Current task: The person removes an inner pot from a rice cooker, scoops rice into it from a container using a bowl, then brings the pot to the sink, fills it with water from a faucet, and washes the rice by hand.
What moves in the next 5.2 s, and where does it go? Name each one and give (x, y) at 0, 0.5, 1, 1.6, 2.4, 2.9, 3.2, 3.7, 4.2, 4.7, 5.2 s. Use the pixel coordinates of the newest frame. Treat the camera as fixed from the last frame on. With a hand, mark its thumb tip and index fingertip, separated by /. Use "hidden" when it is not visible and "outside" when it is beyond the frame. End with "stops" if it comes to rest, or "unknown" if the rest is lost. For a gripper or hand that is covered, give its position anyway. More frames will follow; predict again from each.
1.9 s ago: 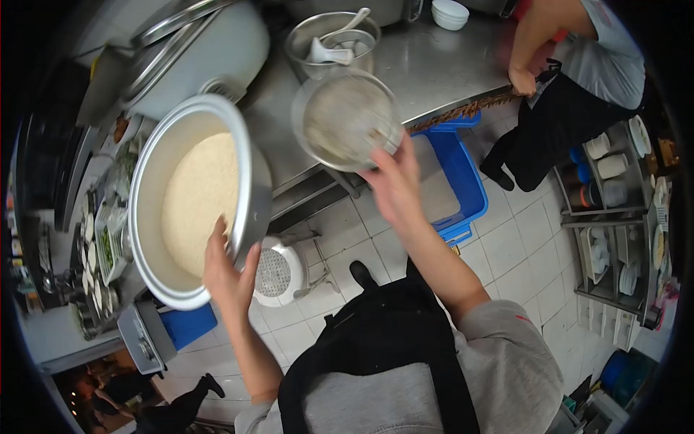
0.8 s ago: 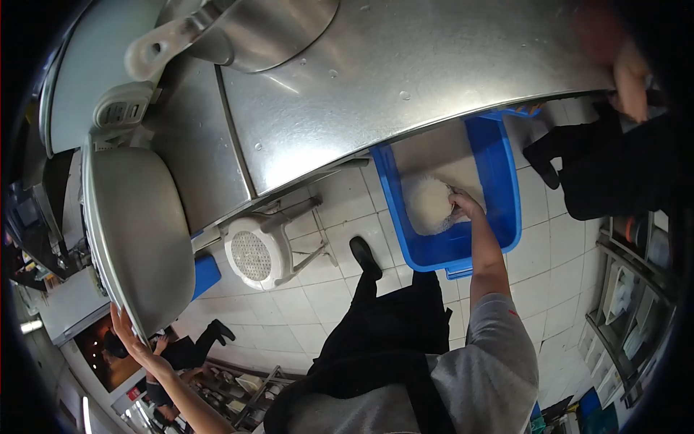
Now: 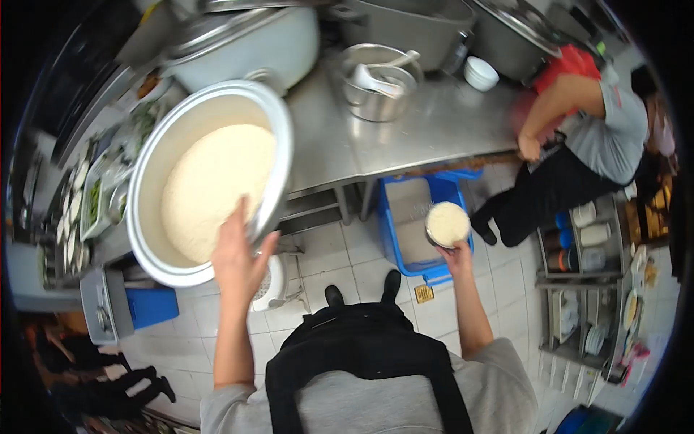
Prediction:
large silver rice cooker inner pot: (210, 182) (177, 210) (204, 192) (255, 160) (244, 176) (246, 183) (255, 184) (249, 181) (248, 176) (248, 171) (247, 169)
steel scooping cup: (447, 225) (289, 96) (231, 177) (239, 153) stops
blue plastic bin lid: (460, 174) (460, 174) (460, 174) (463, 176) (440, 214) (431, 217) (427, 221) (427, 218) (433, 221) (430, 220) (427, 223)
left hand: (272, 230)/(244, 196) (265, 240)/(244, 215) (262, 230)/(247, 209) (251, 207)/(235, 196) (254, 206)/(239, 212) stops
right hand: (453, 239)/(453, 228) (289, 139)/(305, 73) (251, 179)/(239, 154) (474, 175)/(477, 178) (479, 241)/(479, 235) (476, 245)/(476, 241) (471, 247)/(477, 241) (469, 241)/(479, 247) (437, 241)/(459, 220) (433, 237)/(445, 214) (417, 223)/(420, 199)

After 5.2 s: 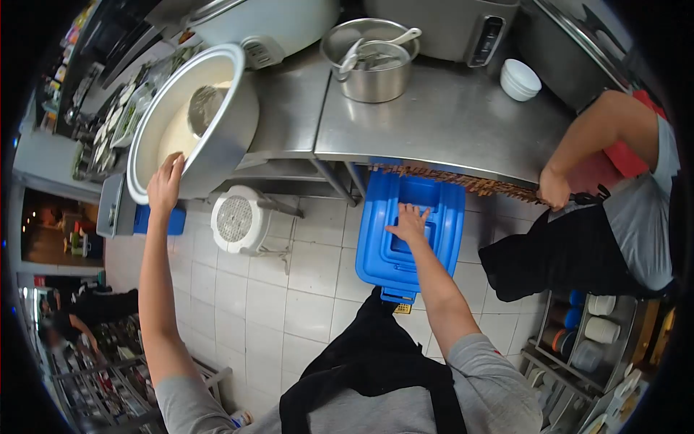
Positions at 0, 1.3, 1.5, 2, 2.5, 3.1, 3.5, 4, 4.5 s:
large silver rice cooker inner pot: (193, 125) (199, 124) (192, 128) (183, 130) (158, 142) (180, 129) (143, 183) (102, 238) (91, 237)
blue plastic rice bin: (409, 242) (404, 208) (402, 190) (403, 174) (403, 174) (403, 174) hidden hidden hidden
blue plastic bin lid: (411, 232) (410, 198) (407, 183) (405, 175) (405, 175) hidden hidden hidden hidden
left hand: (180, 154)/(181, 152) (180, 154)/(180, 149) (182, 156)/(181, 150) (181, 157)/(175, 149) (120, 187)/(117, 176) (134, 165)/(135, 155) (115, 212)/(116, 200) (90, 258)/(90, 250) (80, 260)/(80, 254)
right hand: (387, 226)/(403, 202) (407, 206)/(416, 174) (414, 229)/(421, 208) (452, 373)/(460, 373) (299, 184)/(310, 170) (249, 71)/(256, 65) (188, 127)/(193, 111) (109, 191)/(113, 180) (98, 189)/(101, 184)

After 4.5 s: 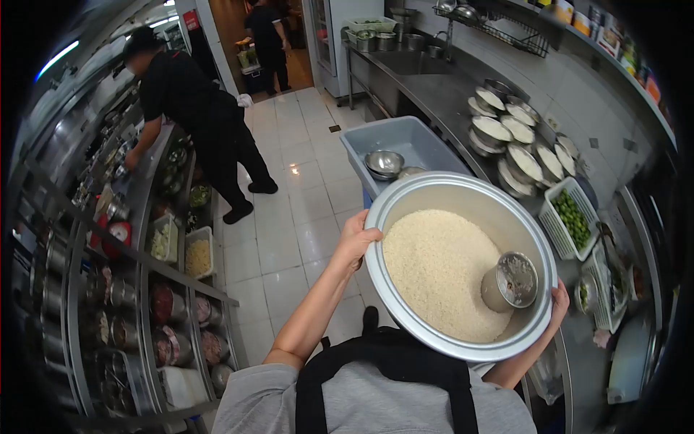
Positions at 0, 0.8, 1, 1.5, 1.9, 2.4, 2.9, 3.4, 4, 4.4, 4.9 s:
large silver rice cooker inner pot: (460, 266) (374, 112) (385, 98) (381, 76) (379, 74) (405, 67) (427, 65) (428, 41) (444, 53) (447, 58) (449, 61)
left hand: (382, 233)/(384, 213) (335, 88)/(342, 86) (345, 77)/(351, 76) (350, 58)/(358, 59) (357, 52)/(366, 51) (383, 53)/(391, 53) (410, 51)/(414, 50) (416, 40)/(416, 33) (446, 32)/(445, 32) (443, 36)/(447, 40) (445, 55)/(448, 57)
right hand: (555, 285)/(553, 272) (427, 145)/(435, 143) (432, 129)/(441, 129) (419, 95)/(430, 96) (404, 81)/(417, 82) (429, 78)/(439, 80) (446, 72)/(453, 73) (426, 50)/(432, 46) (419, 46)/(424, 47) stops

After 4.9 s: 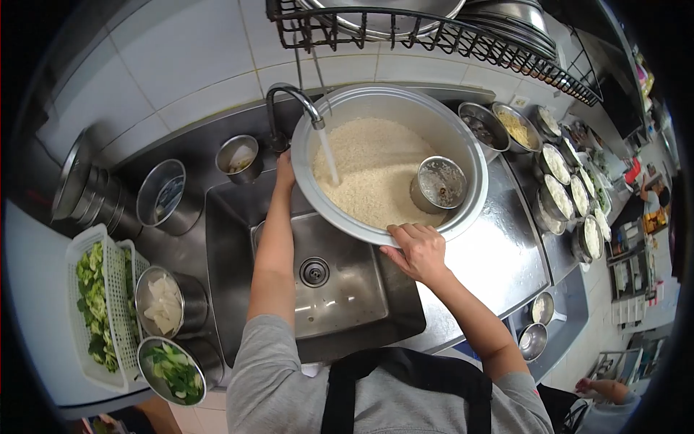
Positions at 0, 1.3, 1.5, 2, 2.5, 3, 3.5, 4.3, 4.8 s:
large silver rice cooker inner pot: (388, 166) (412, 162) (419, 158) (419, 162) (419, 162) (419, 162) (419, 162) (389, 163) (386, 159)
steel scooping cup: (438, 184) (438, 184) (438, 184) (438, 184) (438, 184) (438, 184) (438, 184) (438, 184) (356, 151)
left hand: (298, 147)/(299, 142) (319, 177)/(319, 167) (314, 157)/(321, 145) (310, 187)/(328, 171) (324, 166)/(344, 161) (335, 173)/(346, 168) (321, 195)/(324, 195) (304, 148)/(292, 141) (324, 193)/(286, 169)
right hand: (384, 246)/(395, 230) (337, 146)/(335, 142) (344, 168)/(343, 150) (305, 201)/(321, 174) (325, 187)/(335, 176) (326, 187)/(331, 182) (313, 180)/(306, 185) (482, 211)/(483, 198) (359, 176)/(363, 171)

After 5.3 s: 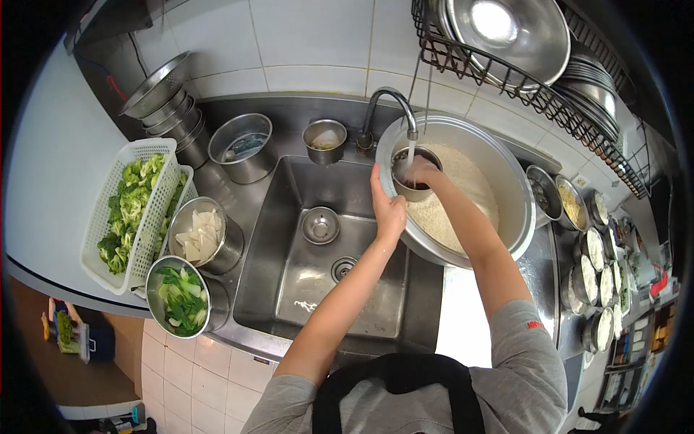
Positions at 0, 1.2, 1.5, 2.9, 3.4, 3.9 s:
steel scooping cup: (415, 174) (411, 174) (413, 178) (421, 168) (421, 180) (455, 156)
right hand: (400, 175)/(401, 175) (400, 186)/(401, 179) (402, 189)/(402, 184) (416, 162)/(411, 154) (423, 179)/(413, 174) (483, 162)/(478, 156)

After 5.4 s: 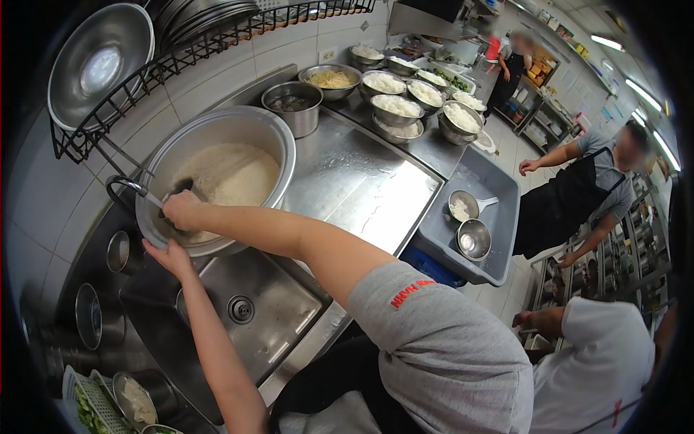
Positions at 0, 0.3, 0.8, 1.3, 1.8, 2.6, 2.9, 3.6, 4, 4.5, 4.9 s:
large silver rice cooker inner pot: (216, 180) (217, 181) (217, 179) (219, 179) (219, 181) (237, 179) (236, 173) (239, 188) (228, 183) (231, 187) (230, 190)
steel scooping cup: (182, 204) (194, 184) (311, 96) (361, 146) (351, 131) stops
left hand: (169, 236)/(144, 235) (170, 236)/(145, 238) (170, 236)/(146, 239) (170, 235)/(147, 241) (170, 236)/(149, 240) (173, 228)/(152, 222) (177, 222)/(156, 218) (209, 248)/(184, 248) (201, 238)/(173, 235) (225, 248)/(189, 255) (166, 241)/(149, 245)
right hand: (179, 216)/(178, 211) (206, 166)/(202, 162) (345, 92)/(332, 92) (363, 146)/(361, 141) (331, 139)/(328, 119) (282, 167)/(288, 167) (286, 151)/(289, 152) (294, 147)/(284, 119) (291, 139)/(276, 121) (284, 132)/(269, 118) (283, 132)/(266, 111)

